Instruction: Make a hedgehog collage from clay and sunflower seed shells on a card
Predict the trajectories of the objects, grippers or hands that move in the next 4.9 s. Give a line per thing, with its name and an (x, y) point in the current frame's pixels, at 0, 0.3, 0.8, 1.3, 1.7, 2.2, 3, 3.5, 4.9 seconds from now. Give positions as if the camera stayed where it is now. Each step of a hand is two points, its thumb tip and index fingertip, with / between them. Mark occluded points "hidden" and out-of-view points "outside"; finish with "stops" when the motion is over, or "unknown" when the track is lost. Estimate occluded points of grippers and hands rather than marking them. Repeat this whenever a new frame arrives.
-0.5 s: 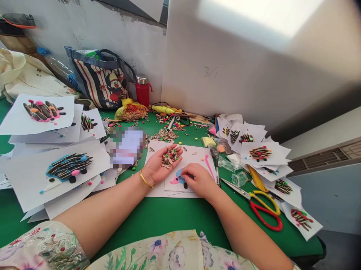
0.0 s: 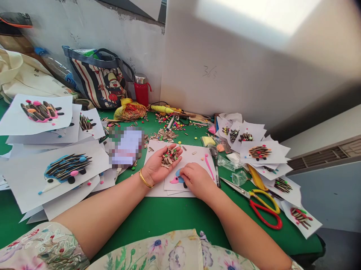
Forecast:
sunflower seed shell: hidden hidden hidden hidden (184, 151) (184, 147) (184, 167) (178, 175) hidden
right hand: (184, 175)/(180, 177) (188, 175)/(182, 172) (174, 165)/(171, 164) (168, 156)/(165, 158) (178, 149)/(177, 151) (187, 145)/(185, 147) (187, 166)/(183, 167) (185, 173)/(178, 175) (172, 153)/(169, 154)

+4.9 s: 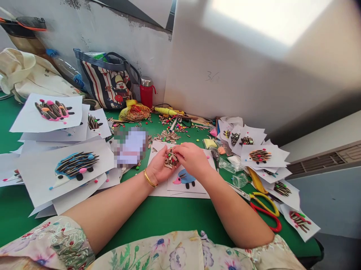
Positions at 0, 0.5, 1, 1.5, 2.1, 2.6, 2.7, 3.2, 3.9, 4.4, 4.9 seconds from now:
right hand: (176, 153)/(173, 155) (174, 151)/(172, 154) (184, 156)/(183, 154) (186, 169)/(182, 171) (185, 169)/(182, 172) (186, 170)/(182, 173) (186, 169)/(181, 170) (173, 151)/(170, 152) (189, 168)/(184, 169) (187, 170)/(183, 171) (187, 170)/(181, 172)

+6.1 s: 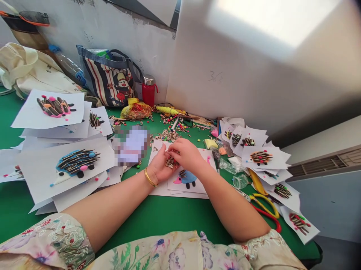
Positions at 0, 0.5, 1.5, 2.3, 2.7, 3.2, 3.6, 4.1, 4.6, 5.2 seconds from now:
left hand: (166, 145)/(178, 146) (165, 144)/(179, 146) (166, 144)/(179, 145) (166, 144)/(179, 145) (166, 144)/(180, 145) (166, 144)/(180, 145) (171, 146)/(179, 146) stops
right hand: (171, 151)/(169, 153) (194, 168)/(190, 167) (192, 171)/(187, 172) (190, 172)/(186, 173) (186, 154)/(181, 153) (178, 165)/(178, 163) (181, 157)/(179, 157) (179, 151)/(177, 148) (175, 145)/(177, 146) (184, 140)/(183, 139)

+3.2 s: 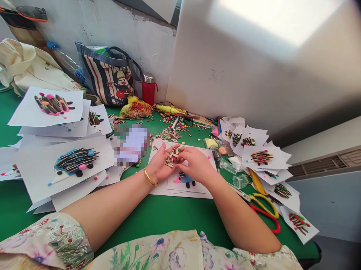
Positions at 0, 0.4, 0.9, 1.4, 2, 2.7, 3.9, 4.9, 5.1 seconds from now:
sunflower seed shell: hidden hidden hidden hidden hidden (191, 159) (188, 169) hidden hidden
left hand: (166, 144)/(180, 144) (171, 145)/(180, 145) (175, 149)/(178, 147) (175, 149)/(178, 146) (173, 147)/(177, 148) stops
right hand: (179, 164)/(178, 163) (181, 157)/(180, 157) (179, 150)/(178, 147) (176, 145)/(177, 146) (185, 139)/(183, 138) (193, 159)/(192, 157) (192, 169)/(186, 170) (179, 157)/(177, 159) (176, 161)/(173, 162)

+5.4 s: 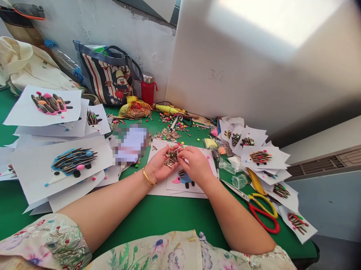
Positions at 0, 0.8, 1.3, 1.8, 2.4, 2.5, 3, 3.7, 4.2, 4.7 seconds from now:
right hand: (181, 158)/(177, 159) (184, 156)/(179, 155) (196, 167)/(193, 166) (193, 168)/(189, 168) (192, 168)/(186, 169) (192, 168)/(187, 169) (184, 166)/(179, 165) (179, 152)/(172, 152) (196, 170)/(190, 169) (191, 175)/(187, 175)

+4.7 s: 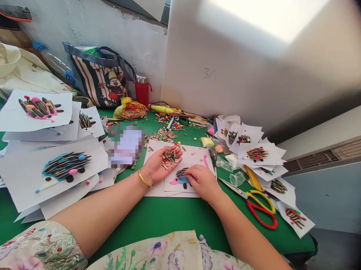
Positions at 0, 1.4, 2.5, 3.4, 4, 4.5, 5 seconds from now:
handful of sunflower seed shells: (170, 157) (165, 163) (169, 158) stops
right hand: (188, 175)/(184, 175) (167, 158)/(164, 157) (176, 150)/(170, 149) (192, 173)/(189, 174) (191, 172)/(188, 174) (191, 169)/(188, 170) (166, 155)/(164, 156)

